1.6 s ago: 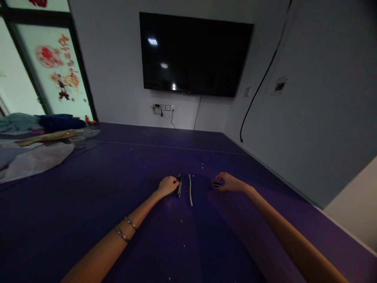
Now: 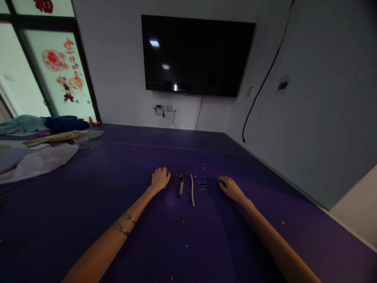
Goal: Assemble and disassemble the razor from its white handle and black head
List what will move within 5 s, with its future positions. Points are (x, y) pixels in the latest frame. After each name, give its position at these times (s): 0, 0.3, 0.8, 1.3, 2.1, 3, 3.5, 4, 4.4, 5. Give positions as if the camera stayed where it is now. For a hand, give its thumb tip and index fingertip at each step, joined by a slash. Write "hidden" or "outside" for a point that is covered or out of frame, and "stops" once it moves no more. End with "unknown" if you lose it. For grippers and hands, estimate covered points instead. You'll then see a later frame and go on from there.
black and silver razor handle: (181, 186) (181, 186) (181, 186) (181, 186) (182, 187) (171, 173) (174, 175) (173, 175) (173, 175) (175, 170)
small dark razor head: (181, 177) (181, 177) (181, 177) (181, 177) hidden (174, 168) (177, 169) (177, 170) (176, 171) (213, 168)
left hand: (169, 173)/(167, 173) (165, 175)/(160, 172) (165, 176)/(160, 172) (166, 173)/(164, 170) (184, 183)/(182, 183) (173, 169)/(174, 170) (174, 167)/(175, 173) (176, 168)/(175, 174) (175, 170)/(174, 175) (176, 164)/(176, 172)

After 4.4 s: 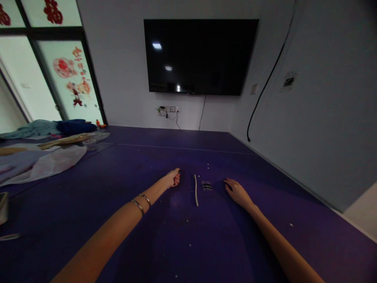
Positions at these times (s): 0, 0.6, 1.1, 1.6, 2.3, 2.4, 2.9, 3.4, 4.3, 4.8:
black and silver razor handle: (177, 175) (178, 170) (184, 167) (188, 170) (190, 171) (191, 171) (187, 168) (187, 170) stops
white toothbrush-like handle: (196, 190) (196, 190) (196, 190) (196, 190) (196, 189) (197, 190) (210, 169) (212, 166) (212, 166) (210, 168)
small dark razor head: (180, 171) (217, 167) (217, 167) (217, 167) (217, 167) (217, 167) hidden hidden hidden hidden
left hand: (179, 170)/(178, 175) (179, 164)/(180, 172) (184, 167)/(187, 170) (190, 166)/(191, 168) (195, 171)/(192, 169) (195, 172)/(191, 170) (192, 169)/(188, 167) (194, 175)/(190, 172) (197, 176)/(192, 173) (197, 176)/(192, 173)
right hand: (226, 186)/(223, 181) (226, 186)/(223, 181) (226, 185)/(223, 181) (226, 181)/(223, 179) (193, 191)/(198, 195) (196, 191)/(199, 195) (215, 170)/(213, 174) (221, 167)/(219, 166) stops

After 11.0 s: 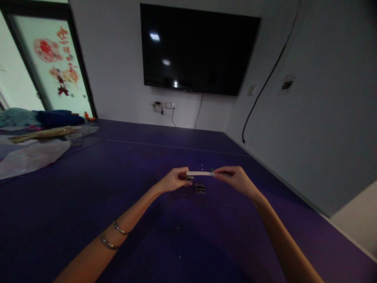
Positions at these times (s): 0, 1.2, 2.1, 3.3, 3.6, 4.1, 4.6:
black and silver razor handle: (185, 178) (181, 166) stops
white toothbrush-like handle: (206, 174) (206, 169) (199, 178) (191, 179) (195, 177) (192, 181) (192, 183)
left hand: (193, 185)/(190, 181) (184, 167)/(186, 169) (186, 168)/(188, 170) (183, 166)/(184, 163) stops
right hand: (214, 175)/(212, 174) (206, 172)/(202, 165) (200, 184)/(199, 173) (192, 184)/(192, 174) (194, 184)/(195, 173) (192, 186)/(194, 175) (193, 187)/(195, 175)

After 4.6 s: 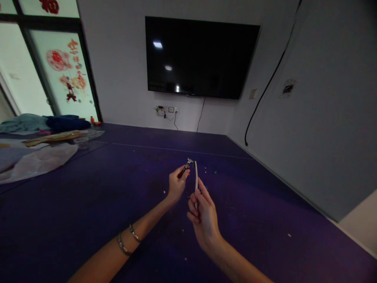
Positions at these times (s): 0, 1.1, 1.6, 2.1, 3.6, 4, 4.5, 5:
black and silver razor handle: (184, 170) (185, 170) (188, 172) (187, 172) (185, 171) (189, 176) stops
white toothbrush-like handle: (196, 185) (198, 183) (201, 181) (200, 181) (216, 175) (209, 179) stops
left hand: (190, 170)/(189, 166) (191, 171)/(191, 167) (193, 173)/(193, 168) (192, 172)/(192, 168) (188, 171)/(189, 171) (192, 176)/(195, 178) (194, 177)/(197, 181) (192, 176)/(194, 181)
right hand: (198, 188)/(199, 178) (199, 188)/(199, 177) (200, 187)/(201, 176) (199, 188)/(200, 177) (216, 178)/(214, 180) (209, 179)/(209, 188) (210, 180)/(208, 186) (210, 179)/(208, 185)

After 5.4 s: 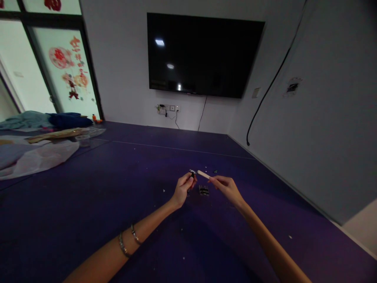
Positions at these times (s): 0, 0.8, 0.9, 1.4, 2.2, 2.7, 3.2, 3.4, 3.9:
black and silver razor handle: (191, 178) (194, 184) (194, 185) (192, 177) (192, 178) (192, 177) (191, 175) stops
white toothbrush-like handle: (211, 178) (212, 178) (212, 178) (216, 173) (211, 180) (213, 177) (212, 182) (215, 172) (201, 182)
right hand: (210, 179)/(208, 184) (212, 179)/(209, 182) (211, 178)/(209, 182) (217, 174)/(214, 177) (213, 181)/(210, 180) (215, 178)/(212, 180) (215, 182)/(212, 184) (214, 177)/(209, 176) (200, 186)/(199, 190)

